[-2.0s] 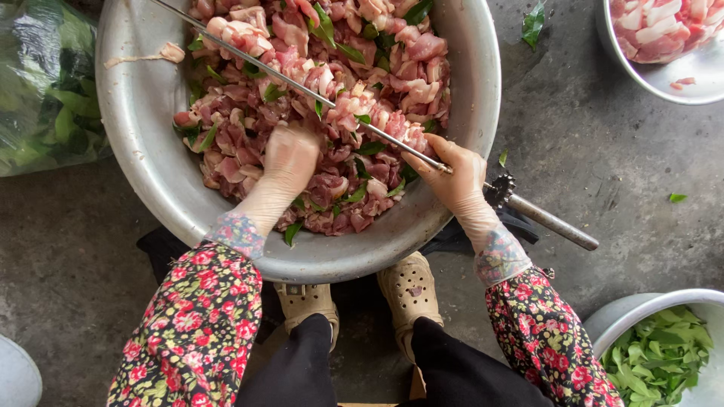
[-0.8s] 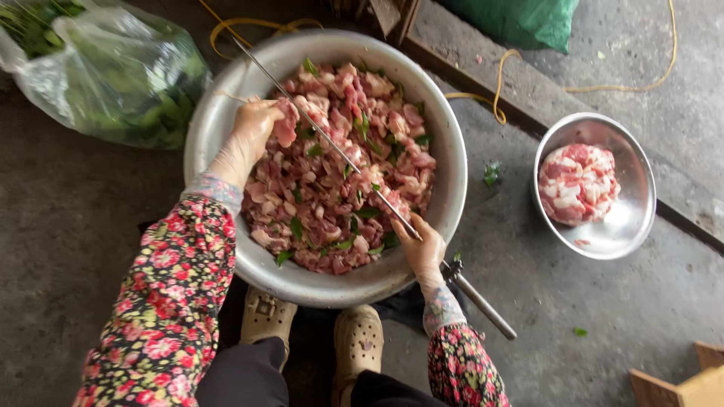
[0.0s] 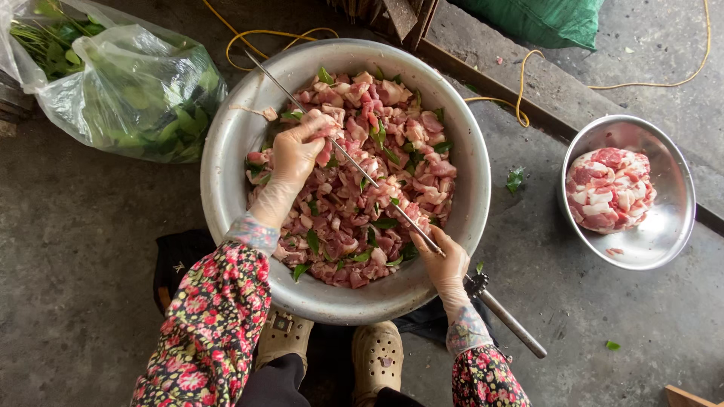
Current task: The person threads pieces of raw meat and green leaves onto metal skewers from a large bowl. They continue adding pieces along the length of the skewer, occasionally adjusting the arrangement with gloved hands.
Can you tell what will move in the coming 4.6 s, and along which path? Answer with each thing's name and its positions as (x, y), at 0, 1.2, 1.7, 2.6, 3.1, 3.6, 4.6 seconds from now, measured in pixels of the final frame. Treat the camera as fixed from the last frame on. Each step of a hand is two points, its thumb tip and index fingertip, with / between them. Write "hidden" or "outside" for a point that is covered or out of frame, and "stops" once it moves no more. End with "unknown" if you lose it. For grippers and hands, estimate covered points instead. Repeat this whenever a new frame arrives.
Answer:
long metal rotisserie skewer with meat: (387, 197) (388, 206) (386, 208) (390, 219) (392, 218) (389, 217) (383, 219)
pink raw meat slice: (322, 130) (318, 130) (321, 141) (384, 210) (385, 210) (384, 209) (381, 216)
small green leaf: hidden hidden hidden hidden (325, 215) (313, 184) (302, 157)
left hand: (320, 141)/(324, 123) (313, 144)/(324, 137) (307, 117)/(314, 130) (302, 211)/(306, 208) (318, 210)/(319, 208) (309, 181)/(311, 174) (314, 152)/(320, 146)
right hand: (414, 236)/(429, 226) (415, 242)/(429, 233) (418, 247)/(432, 234) (417, 249)/(432, 235) (417, 248)/(433, 233) (418, 247)/(433, 233) (415, 253)/(429, 238)

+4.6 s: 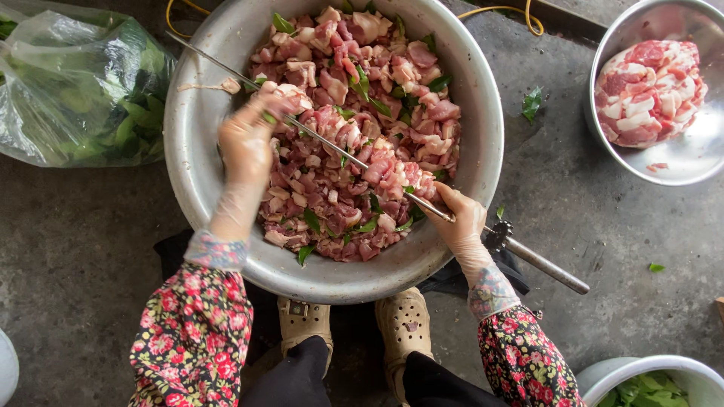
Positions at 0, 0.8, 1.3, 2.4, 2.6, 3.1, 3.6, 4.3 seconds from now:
small fatty meat strip: hidden (291, 166) (299, 131) (252, 101) (251, 88) (345, 155) (356, 159) hidden
left hand: (282, 108)/(287, 101) (276, 158)/(279, 147) (311, 151)/(297, 132) (255, 95)/(249, 84) (254, 89)/(248, 76) (324, 164)/(329, 153) (264, 187)/(265, 184) (259, 98)/(260, 84)

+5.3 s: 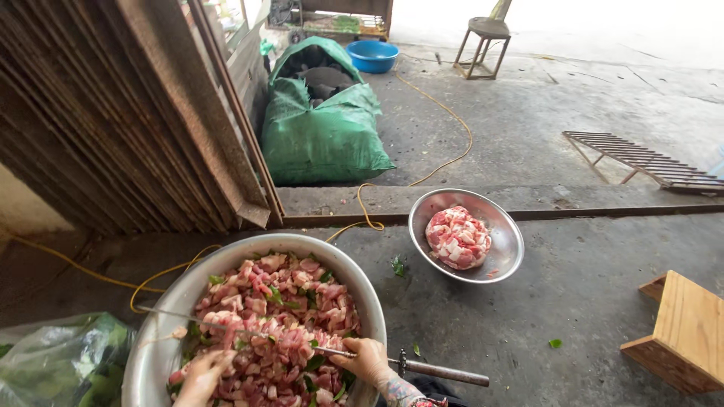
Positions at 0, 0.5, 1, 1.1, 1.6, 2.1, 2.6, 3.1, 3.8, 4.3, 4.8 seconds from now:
raw meat chunk: hidden hidden hidden hidden hidden hidden (237, 384) (206, 355) (207, 314) (278, 332) hidden
left hand: (239, 344)/(242, 340) (214, 314)/(220, 304) (206, 321)/(209, 317) (207, 326)/(209, 316) (284, 346)/(284, 322) (282, 406)/outside (238, 384)/(244, 371) (211, 365)/(215, 350) (206, 314)/(209, 308) (261, 346)/(272, 330) (242, 405)/(240, 401)
right hand: (333, 358)/(344, 350) (333, 359)/(345, 351) (337, 360)/(349, 351) (337, 358)/(349, 349) (342, 355)/(349, 338) stops

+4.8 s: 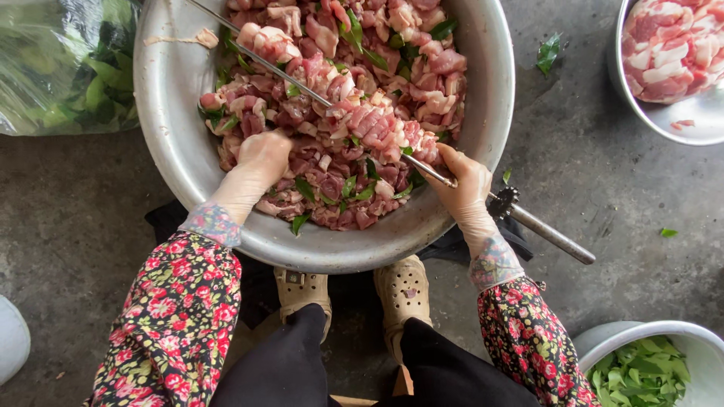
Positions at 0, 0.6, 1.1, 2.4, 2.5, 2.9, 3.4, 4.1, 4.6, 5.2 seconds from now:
pale raw meat piece: hidden hidden hidden (220, 38) (226, 42) (233, 37) (290, 64) hidden hidden hidden
left hand: (282, 158)/(279, 153) (237, 57)/(236, 47) (267, 68)/(276, 39) (216, 46)/(218, 22) (212, 44)/(224, 25) (227, 38)/(228, 23) (272, 52)/(286, 45) (234, 29)/(237, 40) (319, 78)/(333, 80) (296, 135)/(292, 134)
right hand: (420, 165)/(437, 145) (422, 164)/(437, 144) (421, 164)/(436, 146) (422, 163)/(438, 144) (421, 164)/(437, 143) (421, 165)/(437, 144) (421, 163)/(438, 146) (422, 164)/(436, 145) (423, 163)/(432, 146) (417, 180)/(430, 157)

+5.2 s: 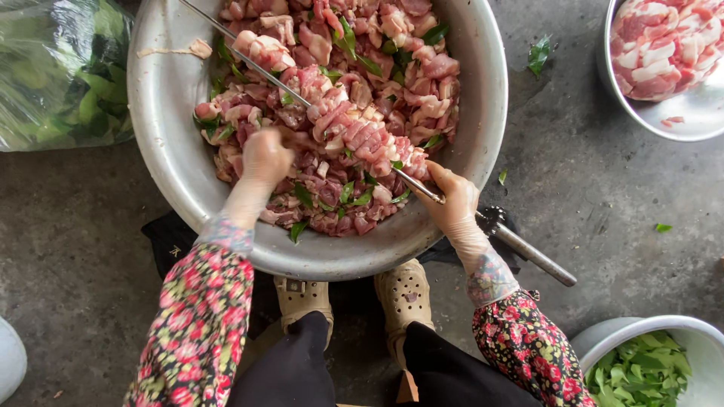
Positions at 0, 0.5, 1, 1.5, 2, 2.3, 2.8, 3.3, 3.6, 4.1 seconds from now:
pink raw meat slice: hidden (236, 79) (227, 54) (314, 101) hidden hidden hidden hidden hidden hidden
fatty raw meat chunk: hidden hidden hidden hidden (233, 126) (213, 45) (236, 45) hidden hidden hidden
left hand: (292, 142)/(288, 142) (237, 78)/(239, 69) (226, 48)/(226, 34) (281, 121)/(292, 108) (234, 127)/(234, 119) (221, 51)/(215, 29) (235, 50)/(233, 33) (303, 166)/(314, 163) (310, 184)/(309, 178) (329, 203)/(324, 203)

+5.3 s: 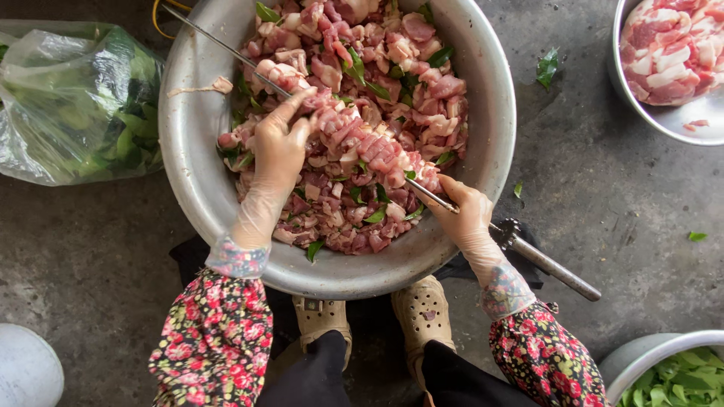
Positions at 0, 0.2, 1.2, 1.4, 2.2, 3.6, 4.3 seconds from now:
left hand: (305, 125)/(311, 93) (297, 129)/(288, 107) (239, 71)/(239, 57) (258, 78)/(257, 58) (274, 158)/(278, 155) (281, 153)/(289, 142) (316, 199)/(310, 191)

